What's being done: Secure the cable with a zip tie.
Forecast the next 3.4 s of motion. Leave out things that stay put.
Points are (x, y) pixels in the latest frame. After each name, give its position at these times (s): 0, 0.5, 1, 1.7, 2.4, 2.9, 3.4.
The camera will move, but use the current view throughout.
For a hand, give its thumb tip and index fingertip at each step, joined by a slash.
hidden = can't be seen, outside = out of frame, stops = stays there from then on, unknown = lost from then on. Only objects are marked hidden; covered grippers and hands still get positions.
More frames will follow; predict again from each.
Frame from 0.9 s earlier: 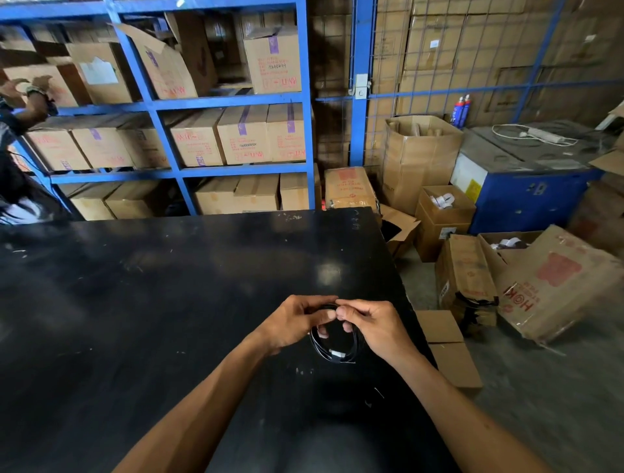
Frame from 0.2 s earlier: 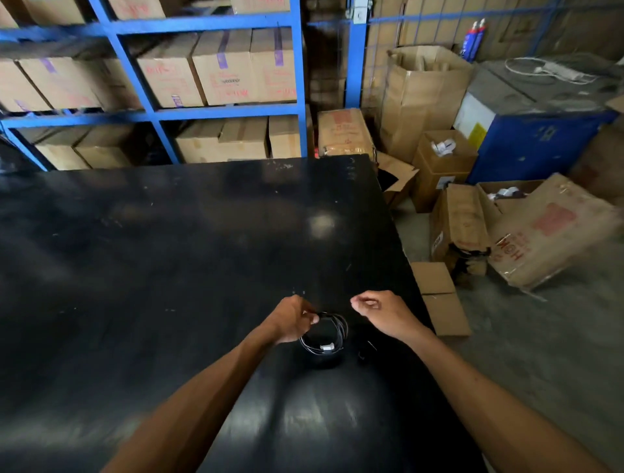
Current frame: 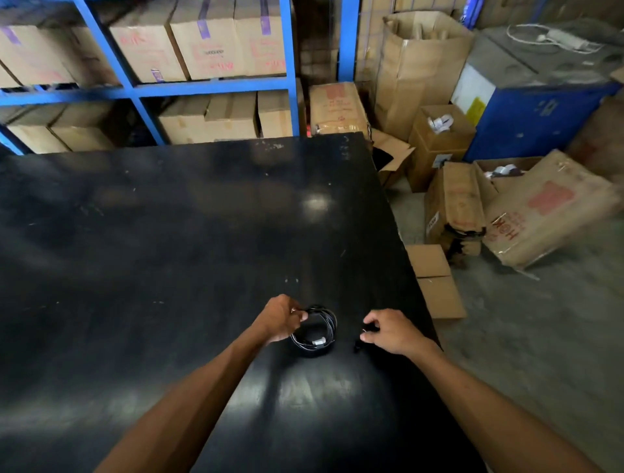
coiled black cable: (314, 329) (316, 328) (332, 316) (332, 320) (317, 327) (313, 314) (316, 319)
black zip tie: (367, 331) (361, 333) (338, 307) (333, 300) (318, 314) hidden hidden
left hand: (301, 315)/(296, 327) (305, 314)/(299, 328) (323, 296)/(326, 307) (331, 303)/(334, 293) (318, 321)/(319, 314) (307, 302)/(306, 290) (304, 330)/(301, 321)
right hand: (362, 338)/(364, 325) (358, 340)/(357, 336) (348, 316)/(340, 304) (344, 300)/(343, 295) (337, 308)/(324, 306) (322, 299)/(324, 290) (331, 314)/(332, 311)

